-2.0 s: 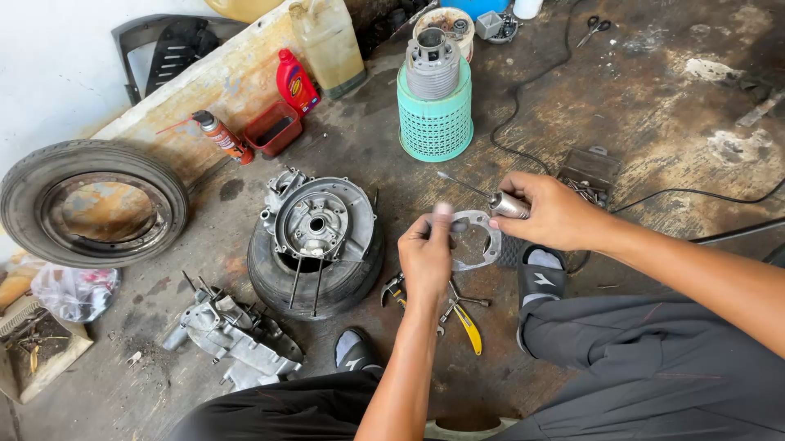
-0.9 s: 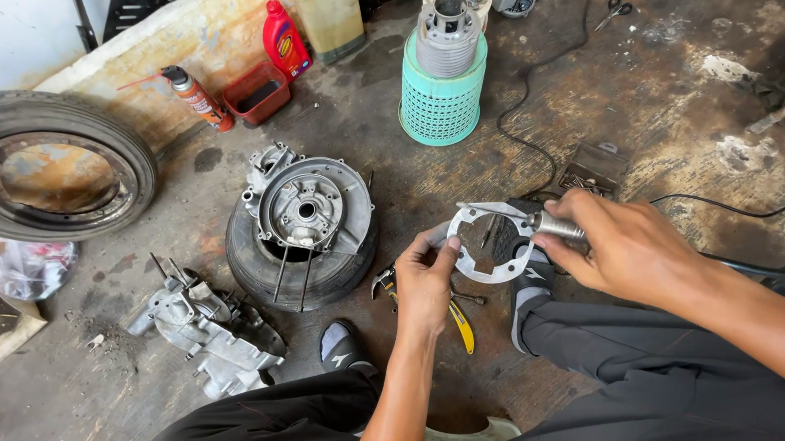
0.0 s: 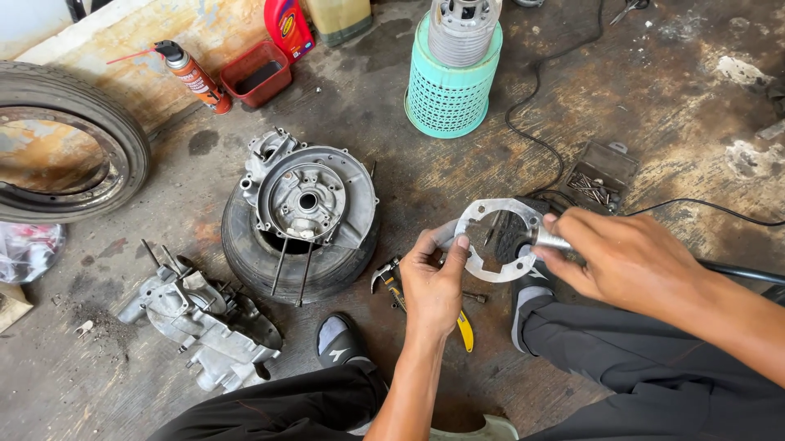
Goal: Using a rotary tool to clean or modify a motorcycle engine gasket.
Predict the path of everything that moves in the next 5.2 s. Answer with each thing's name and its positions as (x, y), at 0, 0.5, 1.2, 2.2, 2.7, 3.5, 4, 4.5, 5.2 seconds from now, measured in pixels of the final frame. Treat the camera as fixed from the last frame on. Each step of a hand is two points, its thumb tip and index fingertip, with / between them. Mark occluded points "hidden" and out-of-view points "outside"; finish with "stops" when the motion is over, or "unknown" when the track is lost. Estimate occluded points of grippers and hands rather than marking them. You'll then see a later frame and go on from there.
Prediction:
silver rotary tool handpiece: (561, 239) (561, 237) (562, 240) (576, 228) (563, 236) (566, 236) (563, 242) (567, 232) (565, 241)
right hand: (547, 253)/(567, 235) (550, 249)/(571, 234) (550, 254)/(567, 238) (563, 239)/(589, 229) (550, 249)/(565, 232) (551, 248)/(569, 232) (551, 257)/(569, 244) (555, 245)/(583, 237) (552, 251)/(569, 232)

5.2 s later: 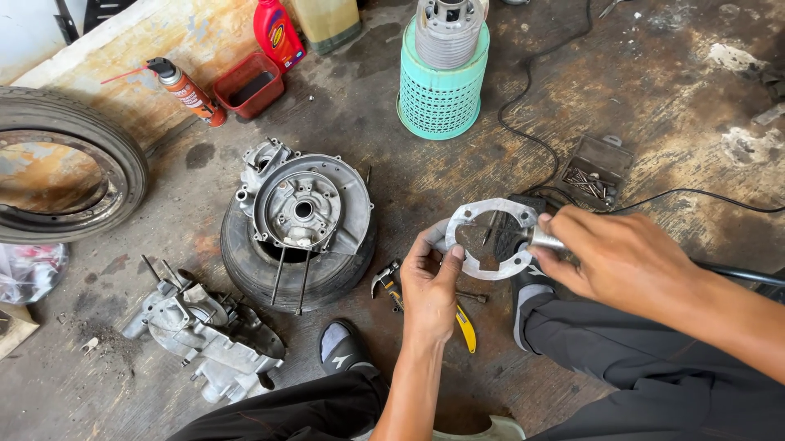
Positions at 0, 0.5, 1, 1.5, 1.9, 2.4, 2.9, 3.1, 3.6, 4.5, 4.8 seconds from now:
silver metal ring gasket: (492, 239) (491, 239) (491, 239) (491, 239) (487, 233) (487, 230) (487, 230) (488, 230) (488, 230) (483, 227) (479, 220)
silver rotary tool handpiece: (556, 240) (554, 241) (556, 235) (556, 230) (555, 235) (546, 236) (545, 239) (546, 237) (544, 238) (542, 231) (538, 236)
left hand: (462, 252)/(458, 227) (462, 253)/(457, 228) (462, 254)/(459, 228) (463, 254)/(458, 230) (461, 251)/(457, 225) (463, 251)/(461, 229) (463, 251)/(463, 233) (463, 252)/(463, 231) (463, 252)/(462, 231) (454, 244)/(457, 242) (447, 239)/(453, 246)
right hand: (544, 250)/(559, 231) (542, 249)/(558, 233) (541, 245)/(559, 227) (542, 242)/(571, 232) (542, 248)/(567, 239) (532, 245)/(554, 233) (533, 249)/(554, 238) (532, 248)/(557, 239) (529, 246)/(554, 237) (530, 245)/(555, 234) (526, 251)/(549, 235)

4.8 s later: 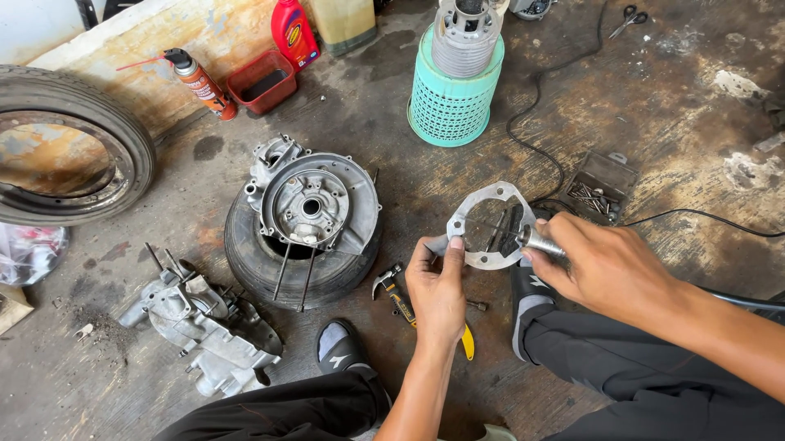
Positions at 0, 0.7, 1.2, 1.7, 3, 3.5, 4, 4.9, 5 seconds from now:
silver metal ring gasket: (491, 225) (490, 226) (492, 228) (491, 227) (507, 259) (515, 263) (513, 271) (522, 270) (524, 274)
silver rotary tool handpiece: (548, 244) (545, 244) (550, 240) (549, 241) (571, 236) (576, 231) (573, 245) (578, 236) (579, 236)
left hand: (458, 242)/(462, 249) (459, 245)/(464, 252) (463, 246)/(468, 253) (460, 245)/(465, 252) (474, 242)/(478, 251) (474, 252)/(477, 252) (504, 246)/(504, 239) (508, 248)/(504, 257) (506, 246)/(505, 255)
right hand: (536, 258)/(559, 244) (530, 253)/(550, 241) (533, 246)/(554, 238) (533, 246)/(552, 237) (549, 257)/(564, 264) (557, 251)/(559, 258) (555, 267)/(554, 259) (559, 257)/(564, 253) (556, 258)/(562, 261)

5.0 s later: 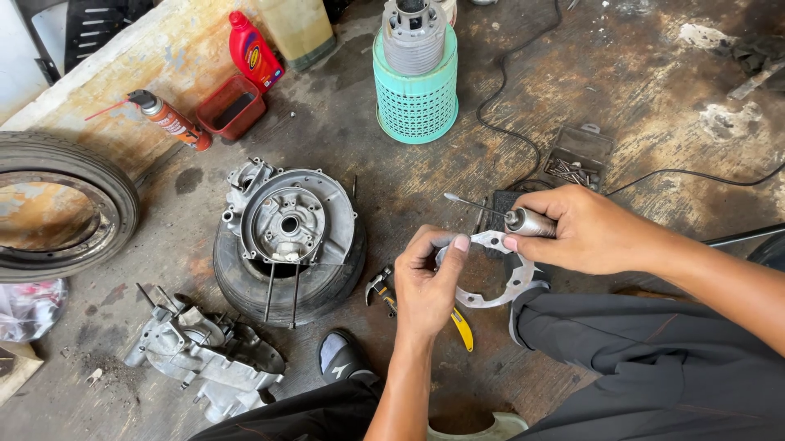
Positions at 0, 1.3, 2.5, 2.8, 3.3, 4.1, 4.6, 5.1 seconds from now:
silver metal ring gasket: (486, 268) (463, 197) (470, 230) (469, 230) (471, 245) (479, 245) (479, 246) (477, 269)
silver rotary tool handpiece: (534, 223) (536, 197) (533, 210) (533, 209) (532, 218) (540, 215) (539, 215) (529, 230)
left hand: (464, 244)/(465, 251) (441, 244)/(450, 238) (428, 230)/(432, 226) (417, 230)/(428, 226) (437, 232)/(439, 227) (431, 235)/(435, 232) (441, 237)/(441, 237) (471, 242)/(471, 230)
right hand: (515, 247)/(522, 249) (513, 215)/(513, 218) (516, 232)/(515, 237) (516, 230)/(515, 236) (517, 242)/(524, 249) (524, 239)/(524, 243) (524, 240)/(523, 243) (517, 252)/(527, 257)

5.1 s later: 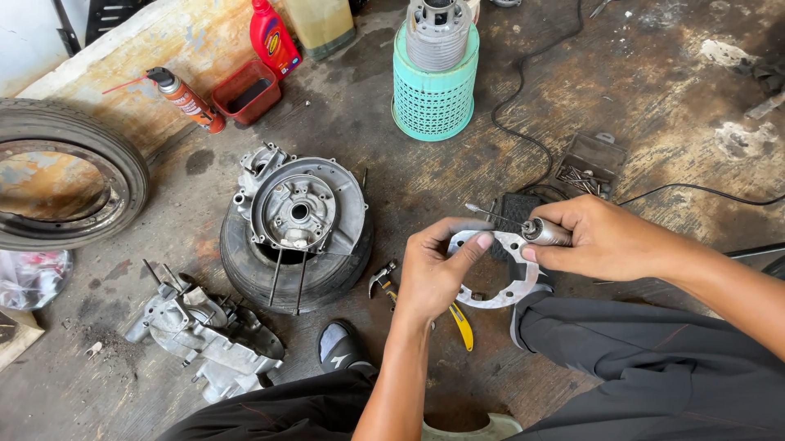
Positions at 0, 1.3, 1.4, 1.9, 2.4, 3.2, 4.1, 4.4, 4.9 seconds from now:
silver metal ring gasket: (492, 268) (461, 234) (460, 236) (452, 235) stops
silver rotary tool handpiece: (547, 233) (524, 217) (523, 223) (526, 223) (519, 227) (517, 232) (512, 248) (508, 254) (515, 241)
left hand: (489, 241)/(489, 229) (446, 239)/(447, 206) (446, 242)/(452, 211) (441, 242)/(443, 212) (444, 241)/(442, 204) stops
right hand: (533, 255)/(543, 260) (503, 235)/(495, 205) (503, 242)/(493, 210) (523, 243)/(525, 201) (513, 247)/(521, 225) (509, 250)/(515, 231) (503, 263)/(510, 245) (504, 273)/(504, 248) (509, 259)/(507, 232)

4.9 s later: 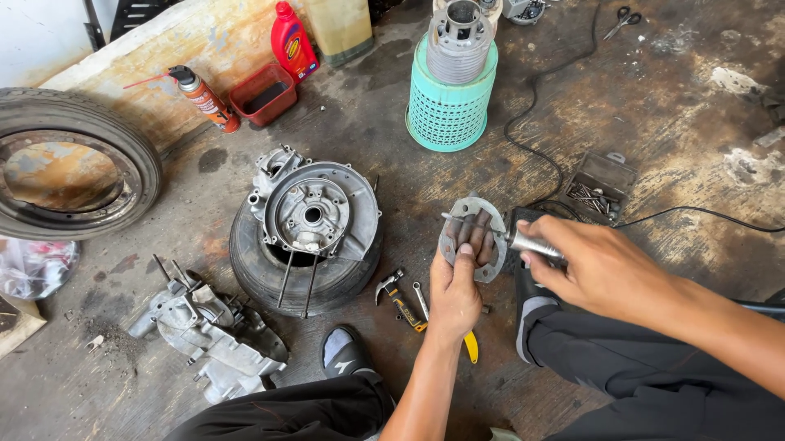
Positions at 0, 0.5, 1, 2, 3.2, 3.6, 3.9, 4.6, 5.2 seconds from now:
silver metal ring gasket: (473, 240) (474, 242) (475, 243) (509, 260) (521, 265) (528, 262) (530, 263) (446, 197) (425, 209)
silver rotary tool handpiece: (538, 246) (543, 245) (572, 203) (563, 227) (572, 224) (580, 219) (580, 219) (566, 220) (564, 241)
left hand: (468, 247)/(467, 212) (468, 250)/(467, 217) (469, 253)/(476, 221) (476, 247)/(476, 235) (481, 250)/(487, 249) (477, 250)/(490, 240) (481, 249)/(489, 235) (455, 232)/(450, 222) (440, 248)/(444, 202)
right hand: (531, 264)/(531, 238) (538, 265)/(535, 237) (564, 222)/(566, 188) (546, 251)/(544, 230) (555, 249)/(550, 230) (560, 242)/(554, 225) (562, 243)/(554, 226) (543, 239)/(544, 210) (547, 257)/(541, 226)

